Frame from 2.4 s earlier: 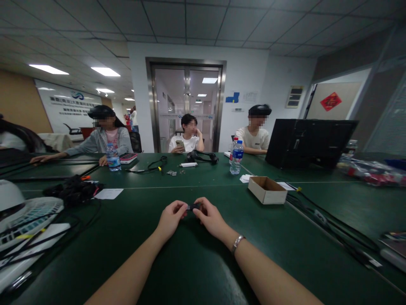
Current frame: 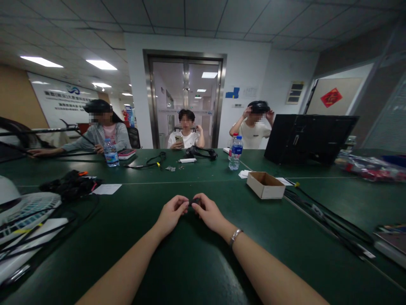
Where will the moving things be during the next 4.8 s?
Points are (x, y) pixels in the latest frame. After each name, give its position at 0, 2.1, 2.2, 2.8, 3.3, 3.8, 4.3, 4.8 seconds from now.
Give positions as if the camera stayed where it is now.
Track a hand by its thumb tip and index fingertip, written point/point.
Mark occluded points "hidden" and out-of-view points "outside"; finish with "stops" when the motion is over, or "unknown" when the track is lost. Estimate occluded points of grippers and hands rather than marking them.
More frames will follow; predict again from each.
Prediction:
left hand: (189, 203)/(189, 202) (182, 226)/(183, 219) (185, 210)/(183, 203) (189, 196)/(188, 210) (189, 202)/(188, 208) (188, 202)/(189, 201) stops

